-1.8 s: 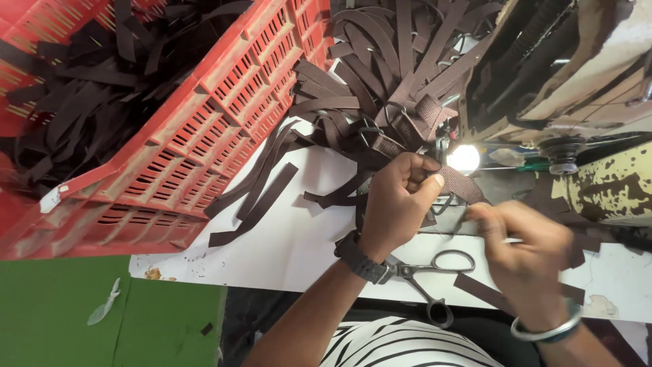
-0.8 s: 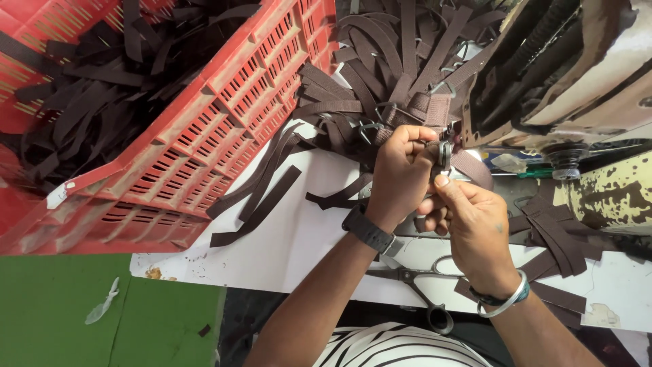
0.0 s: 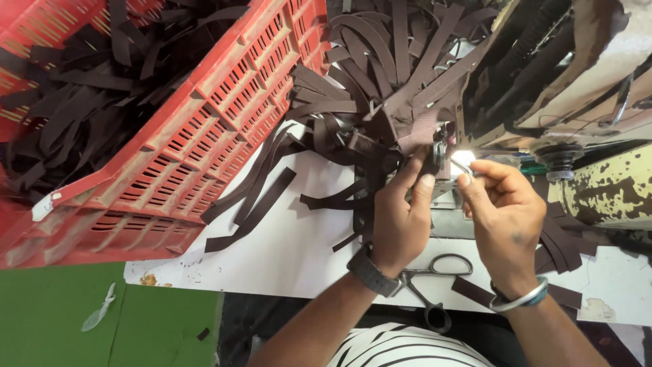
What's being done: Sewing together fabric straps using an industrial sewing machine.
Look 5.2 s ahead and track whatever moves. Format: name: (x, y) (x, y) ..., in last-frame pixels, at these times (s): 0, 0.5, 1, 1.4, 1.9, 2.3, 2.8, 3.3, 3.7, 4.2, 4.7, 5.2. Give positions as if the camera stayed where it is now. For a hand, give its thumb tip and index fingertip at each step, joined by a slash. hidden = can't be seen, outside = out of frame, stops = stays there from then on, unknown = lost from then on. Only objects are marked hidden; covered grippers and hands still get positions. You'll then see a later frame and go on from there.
short brown webbing tab: (428, 163) (428, 157) (419, 152) (436, 182) (433, 166) (436, 134) stops
triangular metal ring: (461, 168) (455, 158) (455, 158) (435, 204) (442, 182) (440, 113) stops
bunch of sewn brown straps: (362, 163) (362, 163) (362, 163) (362, 163) (362, 163) (369, 152) (365, 160) (367, 168) stops
short brown webbing tab: hidden hidden hidden hidden hidden hidden (572, 199) (585, 193) (495, 207) (445, 212) (453, 216) (460, 232)
left hand: (427, 182)/(433, 147) (428, 167)/(431, 139) (427, 155)/(417, 121) (429, 217)/(425, 178) (429, 192)/(427, 154) (400, 198)/(402, 177) (397, 208)/(394, 206) (465, 244)/(472, 230) (479, 223)/(488, 208) (430, 223)/(440, 214) (440, 227)/(451, 210) (443, 236)/(461, 222)
right hand: (463, 183)/(473, 167) (465, 158)/(467, 159) (466, 159)/(466, 161) (447, 199)/(436, 203) (449, 181)/(439, 188) (527, 223)/(545, 204) (561, 203)/(571, 186) (580, 200)/(598, 185) (522, 214)/(522, 204) (484, 239)/(489, 235) (484, 239)/(490, 229) (489, 224)/(481, 207)

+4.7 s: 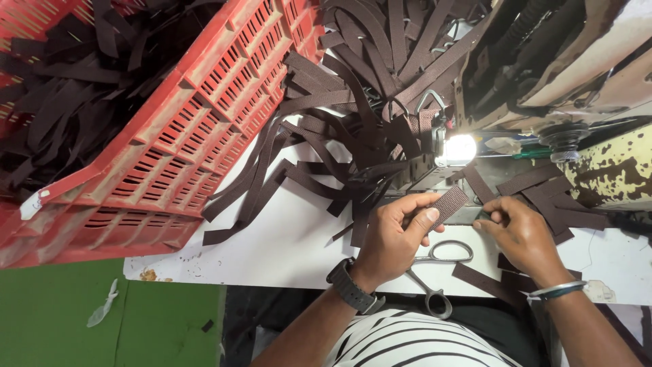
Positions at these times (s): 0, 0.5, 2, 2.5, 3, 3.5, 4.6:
short brown webbing tab: (447, 204) (454, 219) (437, 225) (447, 213) (439, 196) (435, 175) (436, 164)
triangular metal ring: (482, 216) (474, 214) (455, 236) (447, 233) (439, 230) (434, 202) (437, 193)
left hand: (434, 215)/(445, 198) (437, 224)/(455, 210) (428, 205)/(432, 185) (433, 199)/(435, 173) (431, 188)/(435, 174) (421, 163)/(420, 140) (263, 197)/(260, 191)
right hand: (480, 227)/(486, 216) (484, 211)/(476, 194) (465, 246)/(456, 237) (457, 214)/(454, 215) (448, 208)/(436, 217) (440, 180)/(432, 197) (467, 192)/(455, 199)

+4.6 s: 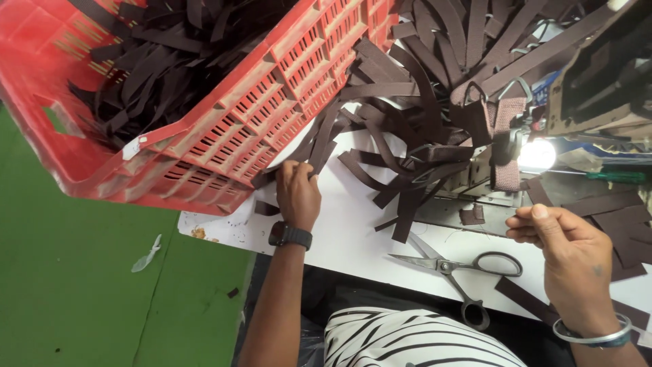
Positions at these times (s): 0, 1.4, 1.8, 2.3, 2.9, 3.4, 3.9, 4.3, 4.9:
short brown webbing tab: (506, 175) (503, 180) (502, 182) (498, 188) (499, 188) (495, 182) (494, 184) (495, 161) (493, 145)
triangular metal ring: (506, 198) (506, 198) (506, 198) (506, 198) (506, 198) (506, 198) (497, 201) (504, 180) (506, 169)
long brown strap: (319, 151) (580, 201) (562, 203) (550, 200) (545, 200) (542, 192) (539, 196) (538, 176) (546, 163)
left hand: (313, 179)/(312, 173) (511, 195)/(506, 194) (505, 189)/(504, 197) (505, 190)/(502, 200) (505, 190)/(501, 201) (502, 184)/(507, 174) (491, 176)/(496, 173) (495, 154)/(499, 143) (499, 140)/(500, 131)
right hand: (538, 211)/(520, 216) (578, 205)/(578, 177) (565, 188)/(555, 175) (545, 189)/(539, 180) (537, 188)/(531, 180) (553, 186)/(576, 164) (497, 208)/(477, 216) (502, 187)/(483, 195) (503, 172)/(487, 181)

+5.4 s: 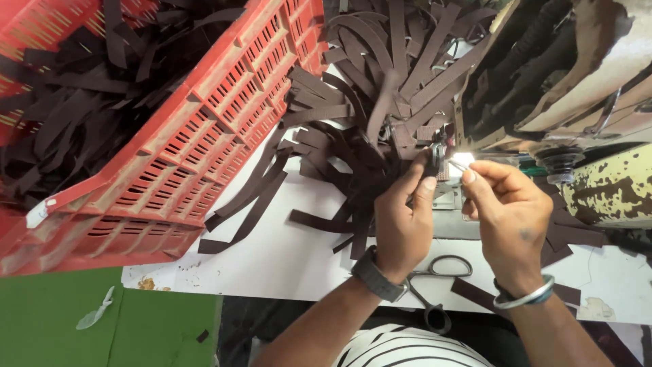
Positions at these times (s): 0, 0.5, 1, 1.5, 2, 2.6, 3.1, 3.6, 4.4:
bunch of sewn brown straps: (357, 173) (357, 173) (357, 173) (357, 173) (357, 173) (361, 141) (358, 163) stops
short brown webbing tab: (426, 166) (428, 161) (420, 156) (441, 188) (429, 166) (433, 139) stops
triangular metal ring: (458, 166) (460, 162) (457, 161) (449, 173) (440, 185) (436, 120) stops
short brown webbing tab: hidden hidden hidden hidden hidden (511, 200) (456, 257) (429, 233) (425, 229)
left hand: (429, 183)/(429, 158) (429, 175)/(430, 135) (417, 155)/(408, 130) (443, 234)/(433, 189) (433, 203)/(428, 165) (375, 173)/(379, 169) (450, 240)/(456, 256) (429, 246)/(427, 249) (411, 241)/(425, 231)
right hand: (467, 180)/(470, 168) (471, 164)/(470, 167) (469, 163)/(468, 164) (447, 206)/(435, 208) (439, 187)/(430, 192) (529, 216)/(512, 191) (466, 278)/(458, 258) (490, 232)/(488, 215) (478, 241)/(472, 219)

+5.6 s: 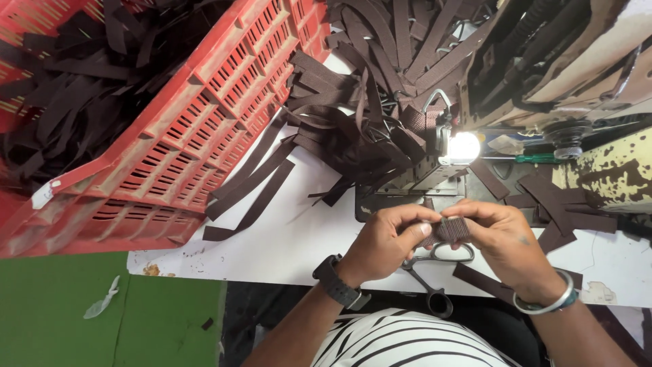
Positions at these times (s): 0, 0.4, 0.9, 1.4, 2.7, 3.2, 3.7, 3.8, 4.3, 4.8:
short brown webbing tab: (449, 229) (447, 226) (429, 219) (438, 208) (440, 178) (438, 165) stops
triangular metal ring: (457, 230) hidden hidden hidden (442, 207) (442, 193) (441, 183) stops
long brown strap: (258, 206) (258, 206) (258, 206) (258, 206) (258, 206) (258, 206) (258, 206) (252, 209) (286, 180) (487, 197)
left hand: (426, 231)/(439, 224) (430, 231)/(429, 226) (416, 201)/(421, 184) (421, 196)/(419, 169) (430, 164)/(424, 147) (425, 154)/(424, 130) (293, 183)/(288, 171) (286, 194)/(274, 181) (284, 185)/(281, 181) (435, 188)/(415, 160)
right hand: (456, 223)/(444, 217) (464, 222)/(445, 216) (463, 239)/(450, 226) (448, 215)/(447, 216) (446, 179)/(442, 192) (450, 169)/(441, 185) (491, 180)/(477, 186) (488, 183)/(477, 189) (470, 211)/(459, 211) (505, 192)/(484, 185)

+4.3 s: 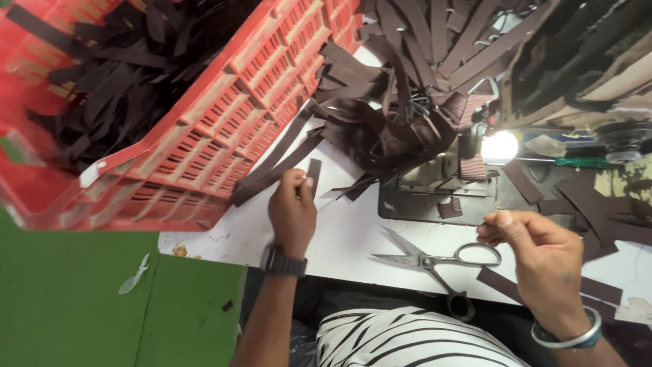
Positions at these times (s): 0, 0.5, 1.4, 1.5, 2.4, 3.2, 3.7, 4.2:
short brown webbing tab: (473, 166) (473, 166) (465, 173) (466, 174) (468, 173) (464, 175) (464, 178) (462, 152)
triangular metal ring: (473, 187) (473, 187) (473, 187) (473, 187) (473, 187) (470, 192) (466, 196) (471, 172)
long brown strap: (312, 177) (527, 210) (526, 200) (525, 199) (516, 191) (501, 180) (503, 184) (502, 163)
left hand: (308, 181)/(305, 177) (466, 195)/(446, 165) (468, 174)/(468, 185) (469, 176)/(469, 186) (470, 178)/(469, 189) (458, 174)/(464, 165) (458, 173)/(459, 161) (460, 147)/(464, 133)
right hand: (501, 220)/(488, 220) (542, 203)/(519, 194) (508, 177)/(503, 168) (506, 175)/(501, 167) (496, 171)/(490, 165) (467, 198)/(449, 210) (467, 204)/(450, 219) (465, 178)/(447, 188)

